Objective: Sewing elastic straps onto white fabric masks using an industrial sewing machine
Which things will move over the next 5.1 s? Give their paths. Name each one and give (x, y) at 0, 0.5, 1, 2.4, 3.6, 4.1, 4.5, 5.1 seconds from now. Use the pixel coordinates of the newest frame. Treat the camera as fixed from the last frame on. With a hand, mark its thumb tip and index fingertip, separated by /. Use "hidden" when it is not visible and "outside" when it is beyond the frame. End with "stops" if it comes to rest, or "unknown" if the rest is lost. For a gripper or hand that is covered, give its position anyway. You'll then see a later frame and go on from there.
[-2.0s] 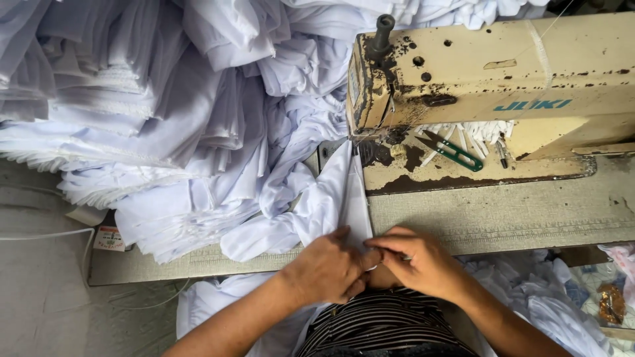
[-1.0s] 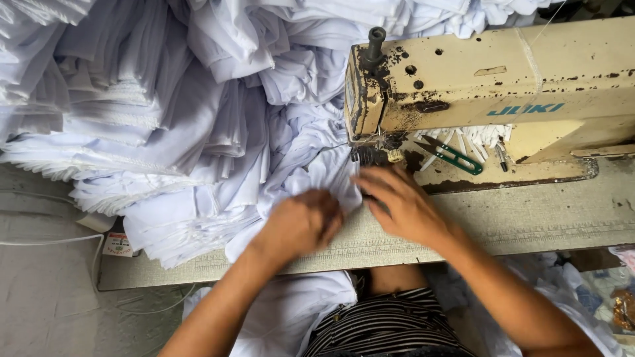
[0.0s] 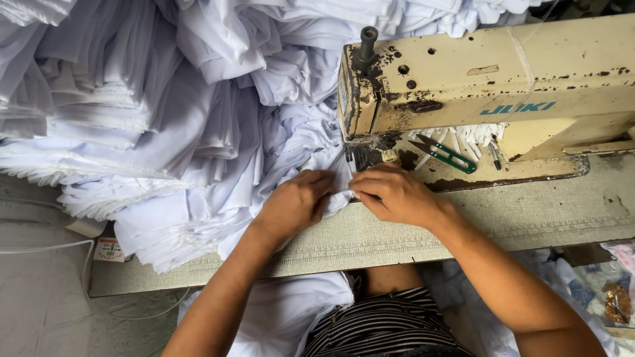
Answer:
white fabric mask: (325, 167) (327, 181) (315, 140) (310, 143) stops
white fabric mask: hidden hidden hidden (318, 318) outside outside (331, 331) (387, 251)
left hand: (333, 201)/(336, 186) (350, 218)/(360, 202) (337, 169)/(340, 161) (345, 324)/(337, 331) outside outside (266, 327)/(260, 281) (359, 201)/(359, 204)
right hand: (358, 195)/(347, 191) (366, 260)/(356, 250) (353, 199)/(340, 194) (333, 347)/(329, 301) outside/(368, 349) outside (410, 347)/(400, 315) (392, 196)/(396, 204)

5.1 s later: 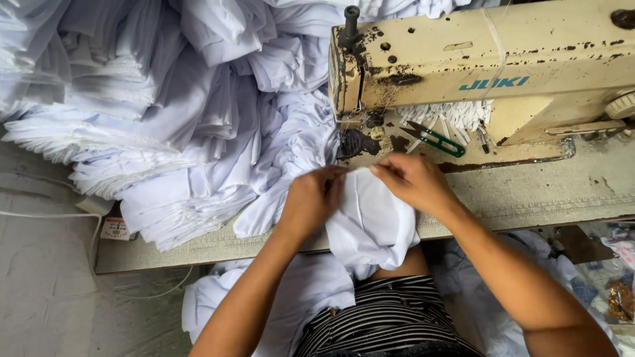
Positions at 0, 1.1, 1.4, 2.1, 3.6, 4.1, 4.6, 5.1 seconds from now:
white fabric mask: (369, 220) (356, 196) (344, 192) (344, 192) (348, 194) (342, 185) (344, 190) (345, 194)
white elastic strap: hidden (412, 135) (356, 313) (307, 198) (347, 191) (341, 183) (340, 171) (341, 171)
left hand: (345, 177)/(345, 180) (343, 180)/(345, 154) (392, 252)/(393, 197) (202, 225)/(207, 220) (337, 152)/(336, 155) (333, 155)/(334, 149) (324, 150)/(332, 149) (331, 150)/(335, 150)
right hand: (375, 170)/(379, 179) (415, 148)/(413, 147) (384, 239)/(386, 233) (410, 181)/(404, 176) (345, 157)/(346, 158) (347, 159)/(343, 153) (357, 146)/(346, 149) (360, 148)/(350, 142)

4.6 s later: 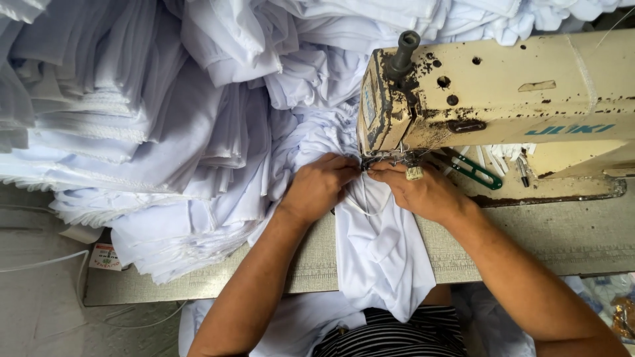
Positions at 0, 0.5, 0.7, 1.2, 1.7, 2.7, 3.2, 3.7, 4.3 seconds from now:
white fabric mask: (382, 246) (382, 248) (385, 256) (394, 256) (349, 255) (342, 252) (341, 252) (340, 258) (360, 254)
white elastic strap: (367, 203) (368, 202) (366, 200) (363, 195) (359, 190) (359, 183) (357, 183) (358, 183) (372, 197)
green thread snips: (473, 170) (473, 170) (473, 170) (473, 170) (465, 158) hidden hidden hidden (483, 203)
left hand: (349, 177)/(358, 176) (356, 177)/(361, 176) (386, 191)/(373, 158) (402, 202)/(378, 163) (366, 197)/(368, 180) (362, 191)/(373, 181) (364, 192)/(375, 180) (360, 195)/(377, 182) (344, 284)/(339, 244)
right hand: (389, 176)/(375, 178) (391, 178)/(380, 169) (476, 181)/(481, 170) (626, 182)/(607, 175) (474, 165)/(466, 153) (403, 164)/(420, 168) (397, 166)/(420, 177) (402, 164)/(423, 172) (382, 225)/(382, 214)

